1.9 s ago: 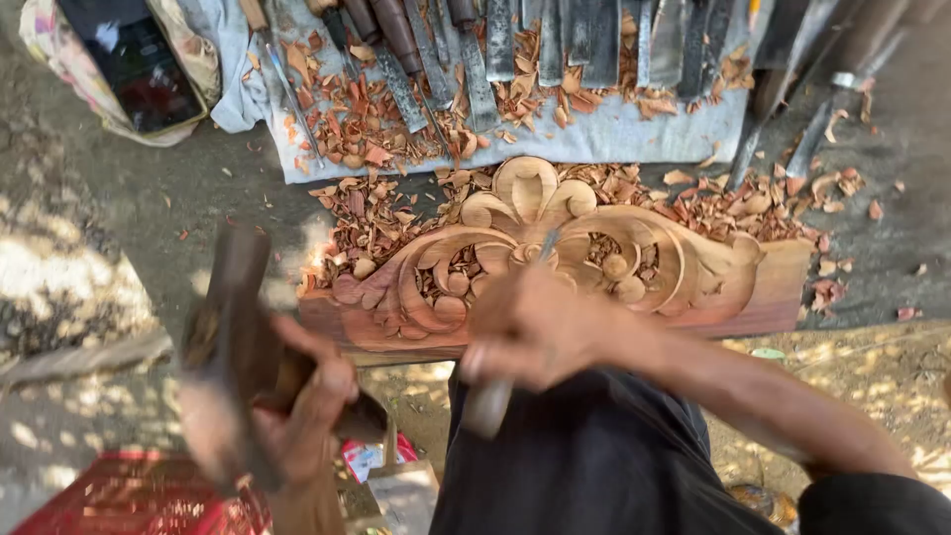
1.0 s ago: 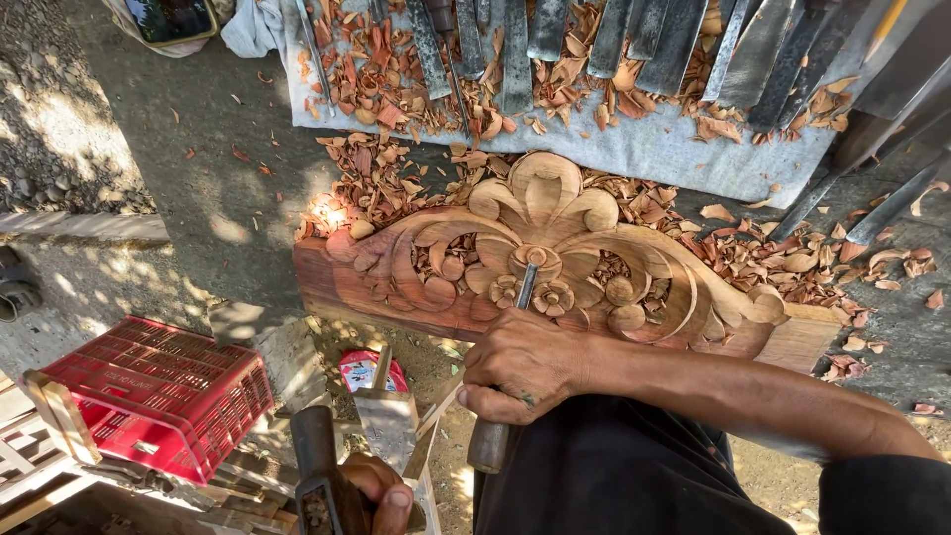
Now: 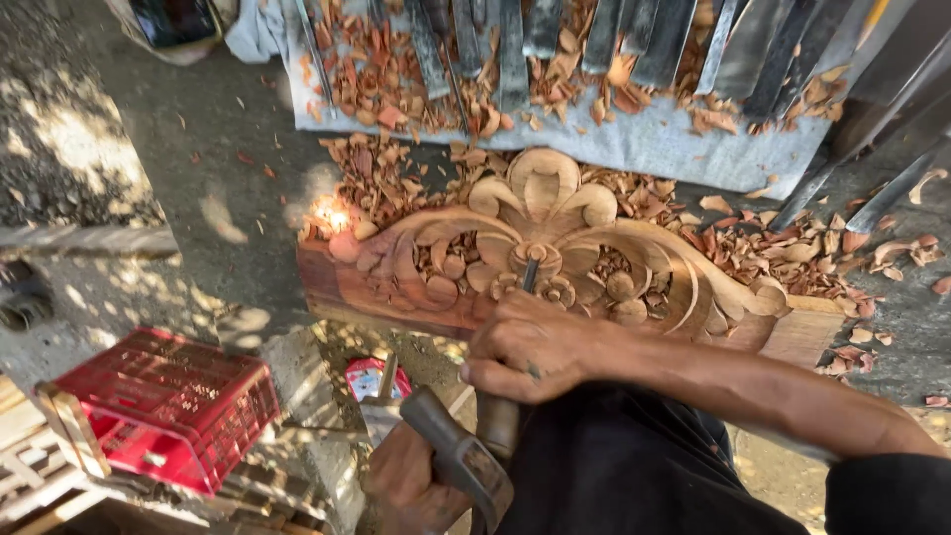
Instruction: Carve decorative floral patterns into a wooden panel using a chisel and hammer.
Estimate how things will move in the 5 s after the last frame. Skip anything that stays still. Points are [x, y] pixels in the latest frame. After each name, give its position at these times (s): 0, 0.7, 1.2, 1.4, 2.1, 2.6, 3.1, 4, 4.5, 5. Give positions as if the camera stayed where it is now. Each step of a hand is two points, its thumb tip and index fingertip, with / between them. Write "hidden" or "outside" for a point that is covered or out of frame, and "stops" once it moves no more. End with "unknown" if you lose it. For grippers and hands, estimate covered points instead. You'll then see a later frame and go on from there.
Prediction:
claw hammer: [464, 464] [229, 439] [363, 358] [307, 377] [287, 413] [334, 434] [365, 472] [473, 479] [342, 474] [365, 419]
narrow chisel with dark wooden handle: [510, 364] [442, 288] [442, 288] [437, 286] [486, 391] [496, 361] [508, 355] [548, 338] [449, 341] [449, 329]
left hand: [462, 447]/[441, 451] [322, 398]/[294, 404] [386, 376]/[372, 356] [366, 365]/[347, 357] [347, 401]/[332, 408] [385, 420]/[369, 436] [430, 439]/[424, 453] [455, 454]/[448, 460] [357, 468]/[365, 457] [408, 508]/[386, 481]
right hand: [475, 377]/[497, 380] [390, 339]/[416, 294] [402, 341]/[424, 301] [400, 333]/[419, 289] [465, 482]/[490, 413] [454, 407]/[503, 387] [455, 364]/[513, 366] [527, 397]/[554, 362] [415, 333]/[443, 344] [433, 296]/[460, 326]

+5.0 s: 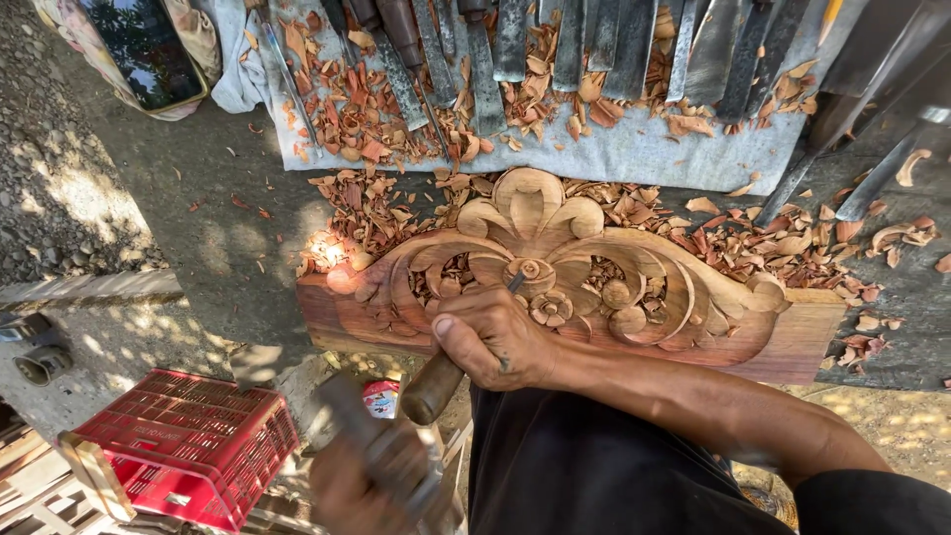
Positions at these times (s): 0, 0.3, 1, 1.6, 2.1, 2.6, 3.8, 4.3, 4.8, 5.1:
claw hammer: [383, 446] [392, 423] [293, 359] [547, 266] [681, 314] [708, 198] [221, 295] [481, 251] [837, 345] [753, 302]
narrow chisel with dark wooden handle: [461, 354] [458, 351] [493, 348] [708, 210] [676, 219] hidden [761, 244] [702, 243] hidden hidden
left hand: [430, 533]/[407, 507] [414, 436]/[395, 415] [331, 367]/[317, 350] [493, 291]/[540, 225] [590, 348]/[659, 232] [645, 275]/[570, 233] [253, 317]/[244, 312] [468, 296]/[444, 270] [693, 339]/[906, 375] [704, 308]/[879, 283]
right hand: [444, 323]/[471, 350] [428, 326]/[456, 343] [469, 377]/[474, 343] [680, 194]/[664, 212] [601, 244]/[613, 230] [604, 243]/[606, 229] [826, 221]/[752, 209] [694, 225]/[662, 247] [639, 249]/[642, 240] [606, 267]/[612, 240]

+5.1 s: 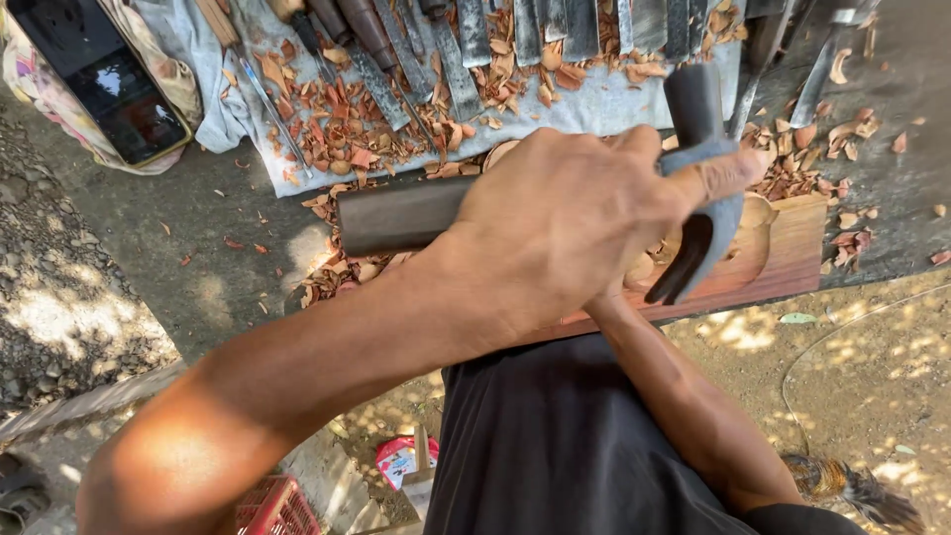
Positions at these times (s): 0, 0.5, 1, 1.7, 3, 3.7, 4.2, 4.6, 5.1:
claw hammer: [691, 186] [720, 127] [274, 311] hidden [272, 304] [254, 289] [373, 242] [397, 221] [436, 119]
narrow chisel with dark wooden handle: hidden hidden [415, 318] [425, 305] [571, 326] [532, 149] [510, 147] [508, 103] [505, 186]
left hand: [654, 207]/[779, 134] [660, 154]/[771, 49] [317, 324]/[236, 242] unknown
right hand: [575, 233]/[575, 210] [647, 157]/[597, 147] [416, 344]/[389, 305] [415, 305]/[424, 298] [484, 353]/[496, 294] [523, 127]/[491, 173] [505, 147]/[480, 179] [497, 146]/[479, 175] [485, 148]/[468, 177]

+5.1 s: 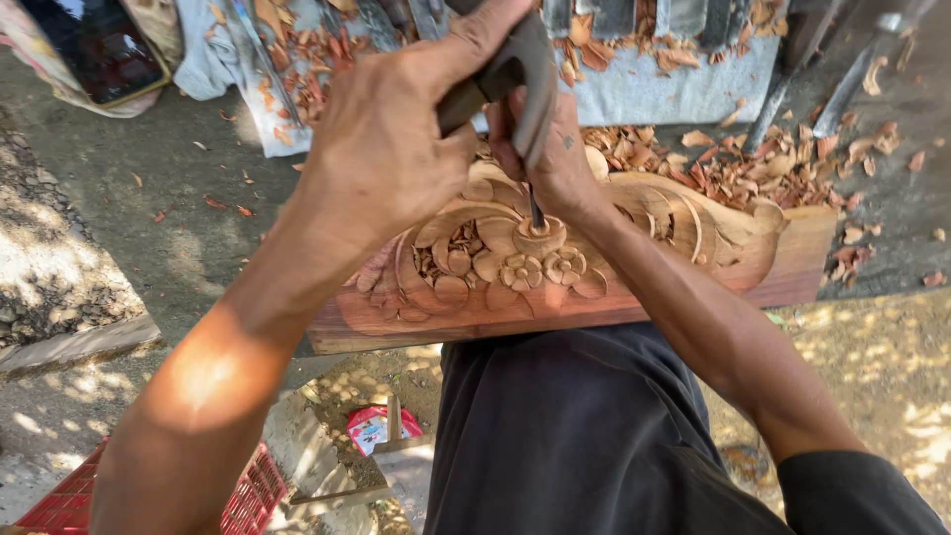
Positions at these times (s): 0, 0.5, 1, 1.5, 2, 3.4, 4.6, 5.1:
claw hammer: [513, 67] [535, 55] [260, 263] [255, 232] [246, 227] [213, 239] stops
narrow chisel with dark wooden handle: [528, 163] [533, 157] [889, 117] outside [830, 5] stops
yellow pencil: hidden hidden outside outside outside outside [435, 211] [435, 212]
left hand: [452, 88]/outside [468, 79]/outside [275, 276]/[225, 223] [263, 262]/[234, 218] [253, 252]/[226, 216] [533, 382]/[533, 340] [469, 193]/[479, 184] [452, 167]/[454, 141]
right hand: [540, 113]/[503, 147] [562, 75]/[522, 131] outside/[941, 33] outside outside outside unknown

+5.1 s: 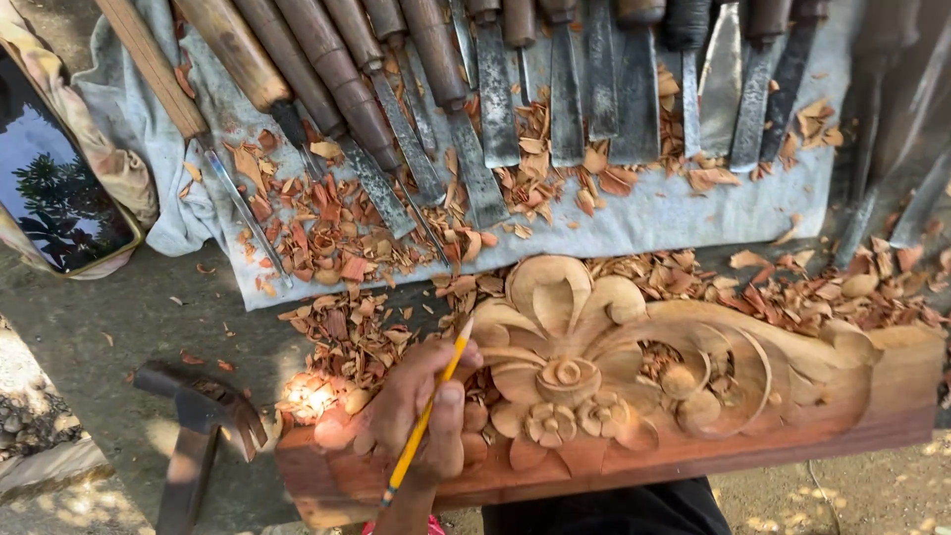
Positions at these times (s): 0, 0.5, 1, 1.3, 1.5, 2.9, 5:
short gouge with metal ferrule: [929, 193] [929, 193] [929, 193] [929, 193] [932, 181] [517, 410] [504, 526]
yellow pencil: [428, 412] [532, 411] [501, 364] [392, 301] [423, 294] [356, 320] [356, 320]
left hand: [438, 386]/[442, 348] [584, 400]/[579, 372] [544, 361]/[564, 337] [428, 296]/[406, 282] [449, 320]/[390, 309] [534, 509]/[555, 454] outside

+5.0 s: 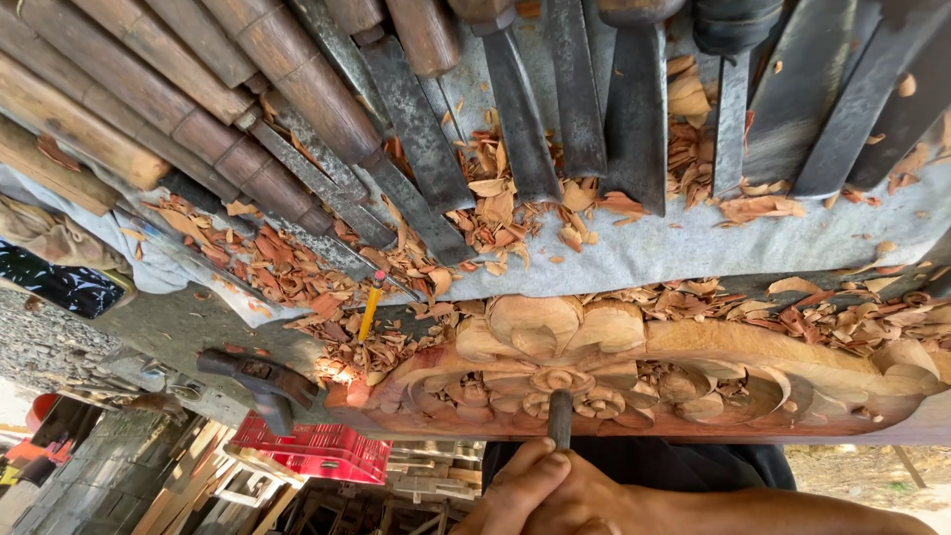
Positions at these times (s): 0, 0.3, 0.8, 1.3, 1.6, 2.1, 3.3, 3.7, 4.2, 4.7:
short gouge with metal ferrule: [559, 428] [552, 414] [547, 415] [564, 412] [552, 455] outside [381, 473] [387, 498] [480, 444] [404, 483]
left hand: [553, 477]/[564, 483] [563, 471]/[560, 463] [568, 500]/[587, 481] [607, 530]/[618, 508] outside/[599, 498] outside [339, 443]/[416, 371] [363, 492]/[433, 389] [442, 400]/[521, 361] [344, 448]/[441, 396]
right hand: [595, 516]/[604, 507] [575, 495]/[585, 489] [550, 526]/[562, 521] outside [523, 526]/[549, 520] outside [643, 410]/[680, 384] [645, 407]/[681, 381] [650, 409]/[684, 384] [652, 404]/[686, 381]

